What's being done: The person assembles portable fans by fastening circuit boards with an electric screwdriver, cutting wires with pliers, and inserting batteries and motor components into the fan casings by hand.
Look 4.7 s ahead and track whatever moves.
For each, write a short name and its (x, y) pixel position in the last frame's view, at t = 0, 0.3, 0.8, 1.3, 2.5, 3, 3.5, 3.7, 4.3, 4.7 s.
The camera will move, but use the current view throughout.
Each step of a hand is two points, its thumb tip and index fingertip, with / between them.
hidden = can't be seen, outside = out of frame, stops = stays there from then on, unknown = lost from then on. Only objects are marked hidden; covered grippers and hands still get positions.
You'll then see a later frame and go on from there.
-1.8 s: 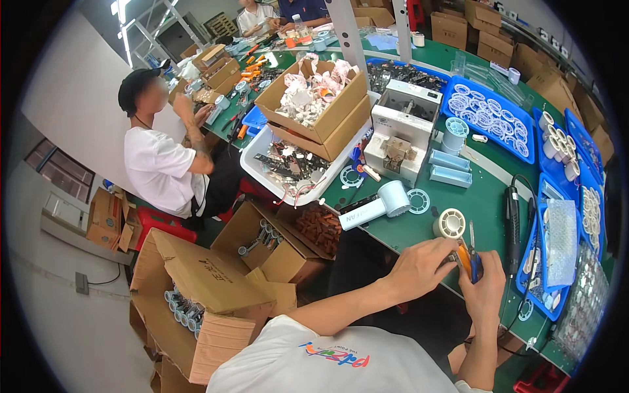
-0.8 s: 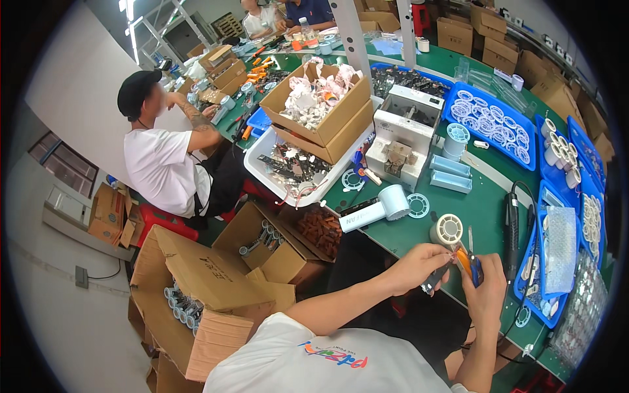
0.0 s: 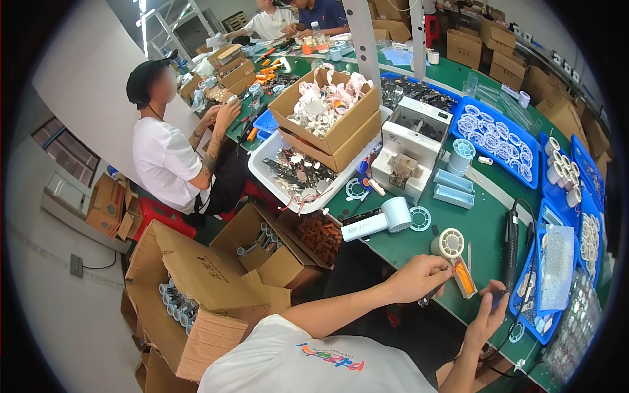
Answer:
blue-handled cutting pliers: (496, 299) (495, 295) (484, 296) (483, 297) (480, 298) (480, 297) (480, 297) (479, 301) (472, 298) (461, 289)
right hand: (489, 293)/(491, 281) (484, 293)/(487, 282) (468, 297)/(478, 286) stops

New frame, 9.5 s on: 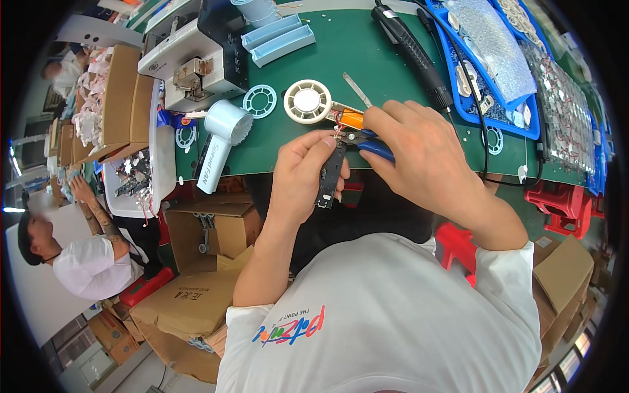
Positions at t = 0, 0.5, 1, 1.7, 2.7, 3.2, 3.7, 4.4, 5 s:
cream handheld fan casing: (331, 110) (331, 110) (331, 110) (331, 110) (331, 110) (332, 109) (299, 140) (308, 132) (313, 131)
orange cylindrical battery: (354, 119) (354, 119) (354, 119) (354, 119) (354, 119) (365, 122) (345, 143) (315, 175) (311, 175)
black circuit board: (330, 176) (331, 176) (329, 177) (233, 157) hidden hidden hidden hidden hidden
blue-handled cutting pliers: (371, 144) (370, 145) (381, 145) (410, 109) (397, 98) (391, 94) stops
left hand: (328, 141)/(344, 138) (329, 141)/(345, 139) (326, 143)/(342, 142) (232, 115)/(239, 94) outside (309, 172)/(314, 162) (299, 148)/(311, 123) (283, 138)/(323, 136) (286, 131)/(333, 130)
right hand: (378, 149)/(378, 129) (379, 149)/(378, 130) (386, 148)/(386, 128) (396, 120)/(401, 99) (391, 117)/(395, 80) (371, 129)/(371, 108) (328, 156)/(331, 143) (345, 140)/(346, 141) (355, 123)/(354, 113)

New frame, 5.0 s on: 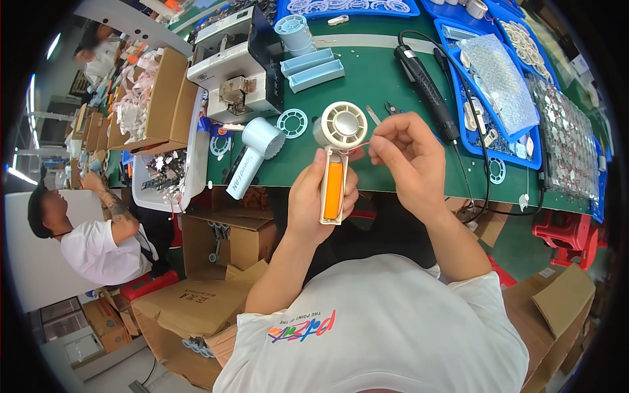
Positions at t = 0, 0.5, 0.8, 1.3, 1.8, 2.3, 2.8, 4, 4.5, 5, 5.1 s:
cream handheld fan casing: (338, 153) (333, 151) (333, 152) (336, 150) (330, 145) (331, 147) (342, 145) (354, 139) (332, 127) (331, 127) (344, 126)
orange cylindrical battery: (333, 191) (335, 187) (339, 187) (349, 183) hidden hidden hidden hidden (351, 186) (416, 154) (429, 149)
white foam adhesive strip: hidden hidden hidden hidden hidden hidden hidden hidden (346, 172) (414, 141) (429, 137)
left hand: (315, 151)/(354, 155) (310, 152)/(345, 148) (312, 154)/(349, 148) (328, 152)/(350, 158) (327, 151)/(350, 153) (327, 148)/(350, 157) (337, 145)/(356, 155) (351, 135)/(364, 146) (302, 119)/(336, 131) (343, 128)/(345, 141) (359, 129)/(362, 146)
right hand: (374, 150)/(374, 141) (355, 183)/(343, 163) (354, 183)/(341, 157) (354, 194)/(341, 153) (353, 190)/(343, 154) (352, 197)/(344, 148) (354, 199)/(348, 151) (351, 191)/(353, 150) (340, 190)/(351, 173) (408, 166)/(434, 154) (427, 163)/(449, 151)

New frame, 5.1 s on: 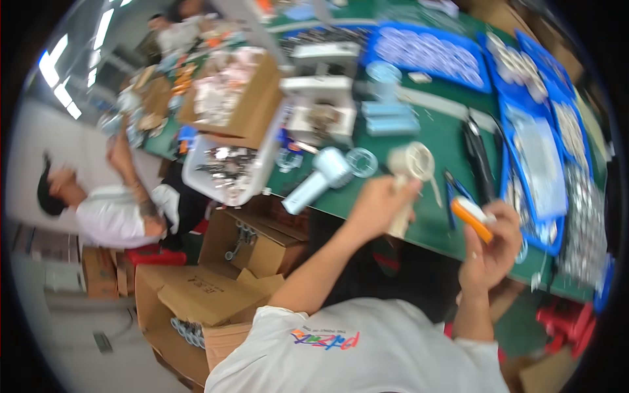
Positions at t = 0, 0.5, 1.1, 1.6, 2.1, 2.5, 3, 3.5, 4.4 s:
orange cylindrical battery: (472, 220) (474, 216) (441, 226) (443, 230) (435, 243) (435, 241) (433, 241) (439, 237) (438, 238)
white foam adhesive strip: (473, 209) (475, 205) (428, 223) (437, 230) (421, 246) (424, 238) (432, 233) (433, 234) hidden
left hand: (415, 186)/(412, 201) (414, 181)/(388, 205) (432, 238)/(436, 218) (430, 236)/(432, 228) (421, 248)/(419, 241) (422, 239)/(419, 234) (421, 244)/(431, 234) (423, 240)/(428, 231) (421, 244)/(420, 242)
right hand: (465, 230)/(486, 225) (472, 224)/(487, 220) (441, 238)/(457, 219) (441, 240)/(448, 221) (431, 253)/(439, 232) (431, 251)/(440, 230) (440, 249)/(448, 228) (440, 245)/(448, 226) (444, 245)/(452, 227)

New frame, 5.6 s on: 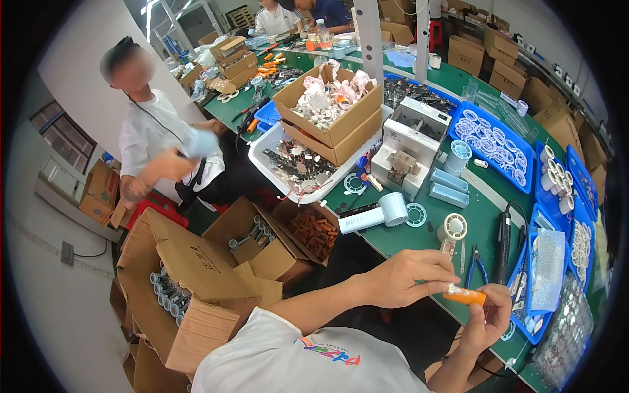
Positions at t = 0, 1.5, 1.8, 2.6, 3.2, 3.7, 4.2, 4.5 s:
orange cylindrical battery: (465, 296) (461, 309) (461, 304) (460, 312) (455, 308) (511, 309) (493, 306) (492, 304)
white foam adhesive strip: (451, 289) (441, 308) (443, 295) (437, 306) (413, 293) (391, 281) (332, 272) (338, 287)
left hand: (443, 287)/(456, 281) (438, 304)/(446, 303) (438, 298)/(445, 293) (420, 312)/(431, 310) (428, 302)/(432, 301) (390, 295)/(395, 291) (333, 271)/(343, 267) (333, 293)/(348, 284)
right hand: (471, 305)/(482, 292) (444, 317)/(457, 303) (447, 307)/(459, 295) (444, 315)/(458, 303) (439, 314)/(453, 300) (507, 315)/(508, 303) (490, 311)/(493, 298) (487, 310)/(492, 295)

